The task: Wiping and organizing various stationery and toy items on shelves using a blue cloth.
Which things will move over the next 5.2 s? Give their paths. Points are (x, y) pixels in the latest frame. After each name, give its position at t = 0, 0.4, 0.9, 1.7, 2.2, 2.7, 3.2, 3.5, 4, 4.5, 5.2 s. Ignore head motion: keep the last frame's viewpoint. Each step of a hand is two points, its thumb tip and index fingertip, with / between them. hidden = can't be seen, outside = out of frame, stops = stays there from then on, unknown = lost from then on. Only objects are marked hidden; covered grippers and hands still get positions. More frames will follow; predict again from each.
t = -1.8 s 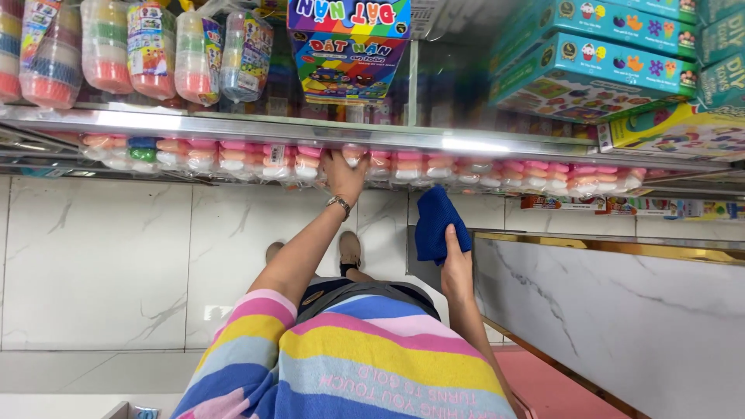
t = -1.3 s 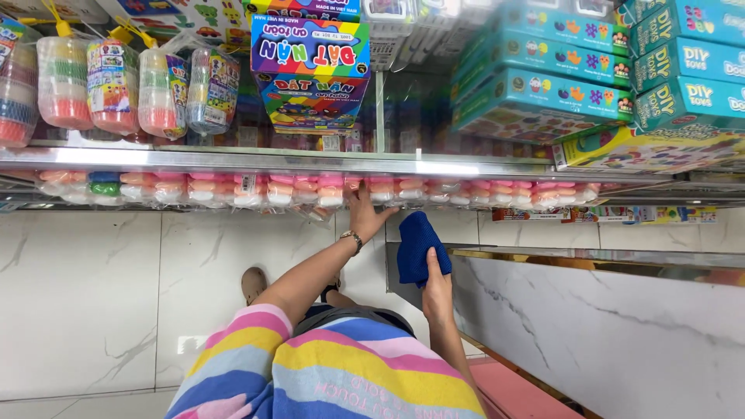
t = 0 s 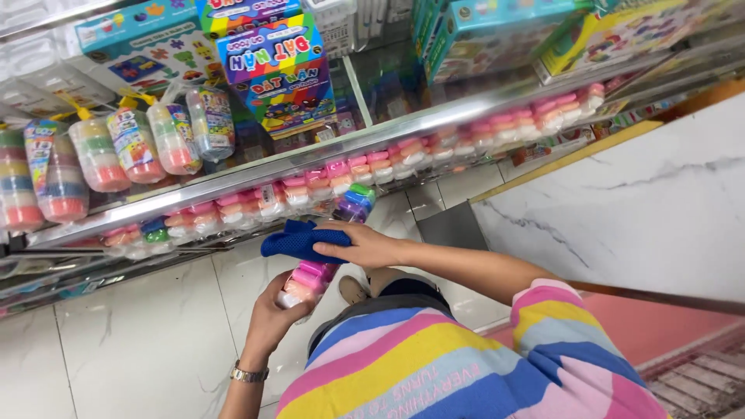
blue cloth: (303, 242) (310, 211) (394, 150) (410, 116) (406, 126) (401, 73) (446, 26) (406, 79) (408, 88) (524, 26) (511, 44)
long rainbow clay pack: (329, 247) (348, 247) (413, 197) (483, 68) (490, 25) (537, 8) (547, 24) (510, 34) (516, 54) (421, 191) (408, 150)
left hand: (310, 303)/(299, 273) (326, 306)/(312, 270) (399, 261)/(374, 229) (427, 189)/(392, 156) (431, 163)/(403, 126) (463, 149)/(428, 111) (481, 170)/(438, 126) (459, 170)/(412, 137) (449, 190)/(413, 153) (380, 264)/(363, 243) (406, 178)/(376, 167)
right hand: (319, 250)/(312, 233) (329, 212)/(318, 212) (417, 143)/(392, 140) (430, 149)/(417, 111) (425, 176)/(410, 140) (486, 66)/(445, 61) (532, 31)/(496, 21) (492, 52)/(455, 51) (482, 61)/(443, 66) (582, 24)/(545, 6) (567, 37)/(532, 22)

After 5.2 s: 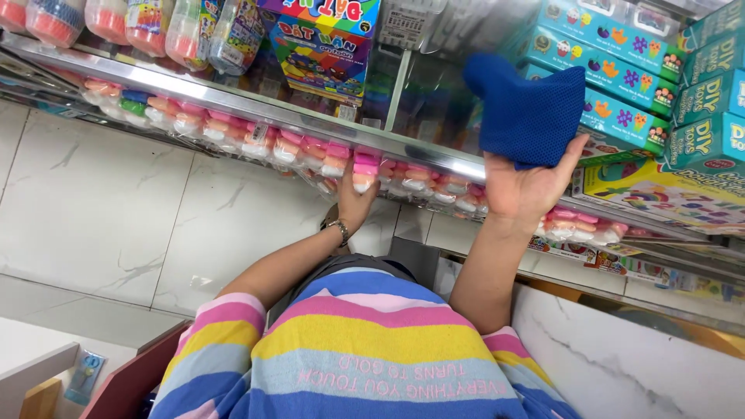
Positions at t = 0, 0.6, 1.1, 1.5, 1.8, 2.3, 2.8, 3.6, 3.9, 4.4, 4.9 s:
blue cloth: (530, 113) (512, 117) (507, 106) (472, 109) (466, 115) (366, 165) (396, 120) (492, 82) (415, 108) (627, 118) (606, 132)
long rainbow clay pack: (365, 168) (381, 160) (381, 160) (381, 160) (381, 160) (381, 160) (381, 160) (381, 160) (381, 160) (381, 160) hidden
long rainbow clay pack: hidden hidden (403, 180) (402, 192) (401, 207) (436, 126) (409, 131) (487, 152) (465, 142) (365, 214) (380, 183)
left hand: (378, 185)/(355, 159) (410, 195)/(395, 166) (415, 194)/(406, 168) (368, 217)/(371, 186) (359, 234)/(364, 195) (382, 211)/(361, 165) (374, 199)/(356, 149) (396, 213)/(406, 190) (380, 199)/(401, 182) (308, 237)/(319, 212) (388, 200)/(371, 175)
right hand: (588, 139)/(563, 102) (578, 138)/(551, 104) (560, 131)/(535, 98) (513, 123)/(490, 98) (483, 137)/(471, 112) (363, 222)/(366, 164) (385, 174)/(398, 130) (565, 142)/(515, 98) (490, 147)/(456, 123) (659, 171)/(648, 121) (641, 181)/(631, 133)

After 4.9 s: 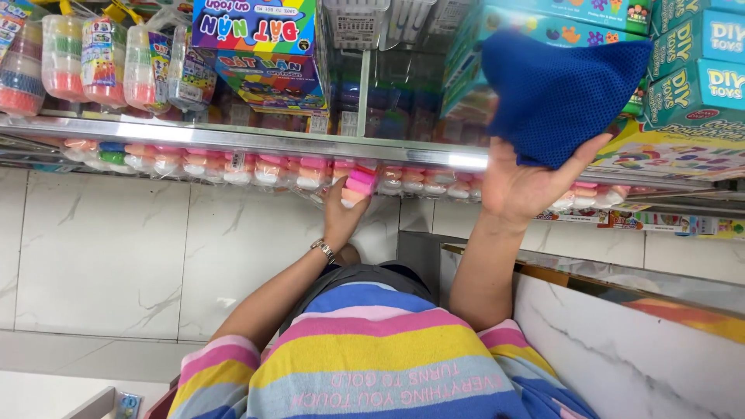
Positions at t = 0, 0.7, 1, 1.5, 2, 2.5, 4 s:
blue cloth: (562, 98) (558, 97) (532, 94) (532, 92) (528, 88) (528, 90) (419, 121)
long rainbow clay pack: (359, 184) (382, 175) hidden hidden hidden hidden hidden
long rainbow clay pack: hidden hidden hidden hidden (418, 184) (400, 217) (360, 104)
left hand: (369, 200)/(349, 178) (410, 182)/(395, 165) (468, 180)/(465, 160) (461, 170)/(455, 160) (424, 205)/(405, 165) (358, 262)/(360, 215) (362, 220)/(330, 175)
right hand: (605, 144)/(588, 94) (610, 132)/(586, 87) (591, 127)/(559, 86) (585, 124)/(552, 82) (582, 117)/(554, 77) (549, 131)/(530, 103) (452, 140)/(405, 105)

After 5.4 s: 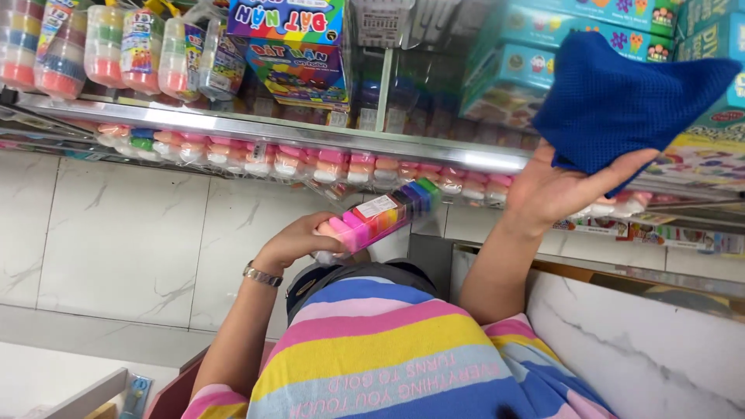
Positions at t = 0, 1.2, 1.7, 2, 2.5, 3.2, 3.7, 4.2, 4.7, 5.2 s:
blue cloth: (629, 107) (550, 93) (481, 86) (480, 87) (481, 16) (481, 13) (407, 109) (410, 100) (440, 92) outside
colorful Đất Nặn box with upside-down top label: (291, 44) (291, 44) (289, 35) (318, 49) (397, 59) (422, 48) (449, 23) (430, 24) stops
colorful Đất Nặn box with window: outside outside outside outside outside outside outside outside (334, 15) (345, 23)
left hand: (342, 249)/(348, 228) (355, 152)/(338, 132) (305, 91)/(262, 51) (318, 102)/(281, 54) (380, 111)/(348, 46) (406, 100)/(385, 41) (414, 82)/(388, 9) (307, 6)/outside (328, 44)/outside (341, 40)/outside
right hand: (646, 163)/(646, 114) (577, 134)/(573, 91) (524, 102)/(502, 75) (520, 97)/(499, 73) (441, 65)/(469, 20) (426, 65)/(453, 29) (387, 129)/(395, 109) (415, 106)/(408, 102) (447, 106)/(442, 93) (398, 19)/outside

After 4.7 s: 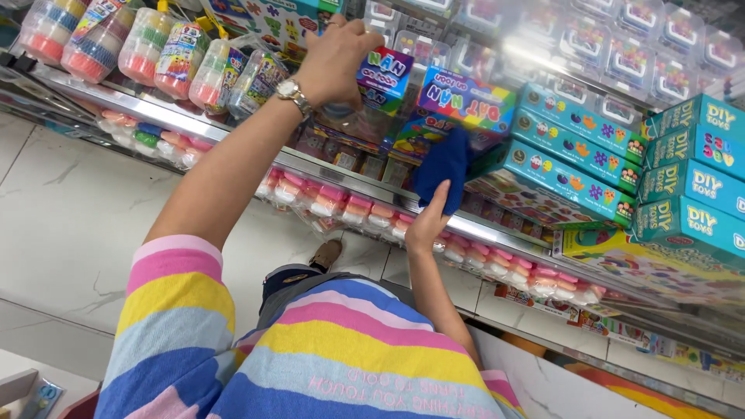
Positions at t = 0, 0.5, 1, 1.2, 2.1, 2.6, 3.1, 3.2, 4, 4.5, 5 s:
blue cloth: (443, 170) (466, 81) (367, 169) (369, 171) (323, 187) (351, 201) (356, 201) (353, 203) (310, 237) (337, 212) (278, 234)
colorful Đất Nặn box with window: (370, 91) (366, 109) (301, 121) stops
wrapped clay jar with blue base: (256, 85) (256, 85) (256, 85) (250, 76) (307, 166) (326, 201) (321, 233) (312, 226) (280, 237) (301, 232) (247, 190)
left hand: (356, 106)/(380, 39) (368, 106)/(396, 40) (283, 103)/(260, 47) (264, 113)/(219, 71) (304, 194)/(297, 169) (316, 222)/(325, 198) (307, 247)/(313, 217) (297, 241)/(300, 211) (276, 266)/(271, 227) (309, 266)/(285, 218) (224, 220)/(271, 196)
right hand: (448, 184)/(445, 171) (424, 108)/(448, 76) (383, 172)/(379, 164) (397, 177)/(385, 164) (357, 232)/(331, 188) (339, 231)/(362, 186) (350, 243)/(370, 192) (350, 239)/(366, 194) (303, 274)/(322, 228) (325, 258)/(347, 207) (271, 275)/(267, 247)

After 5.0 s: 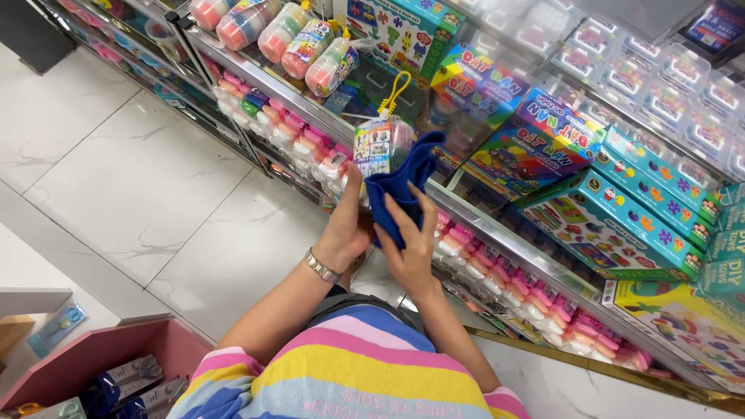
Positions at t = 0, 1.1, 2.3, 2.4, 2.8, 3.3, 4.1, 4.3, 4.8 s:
blue cloth: (402, 190) (477, 197) (456, 189) (458, 202) (509, 213) (496, 214) (470, 218) (448, 220) (452, 212)
wrapped clay jar with blue base: (381, 149) (385, 112) stops
wrapped clay jar with red base: (332, 66) (323, 64) (424, 136) (467, 165) (460, 216) (452, 217) (437, 204) (428, 199) (332, 115)
left hand: (357, 167)/(390, 164) (332, 97)/(306, 55) (405, 174)/(403, 135) (431, 197)/(430, 149) (430, 213)/(452, 211) (426, 219)/(447, 225) (431, 228)/(423, 187) (417, 219)/(419, 192) (338, 138)/(312, 114)
right hand: (379, 225)/(391, 196) (495, 216)/(499, 200) (472, 217)/(469, 194) (446, 219)/(459, 193) (492, 234)/(540, 199) (472, 235)/(498, 200) (453, 220)/(479, 191) (440, 226)/(464, 196) (460, 220)/(466, 205)

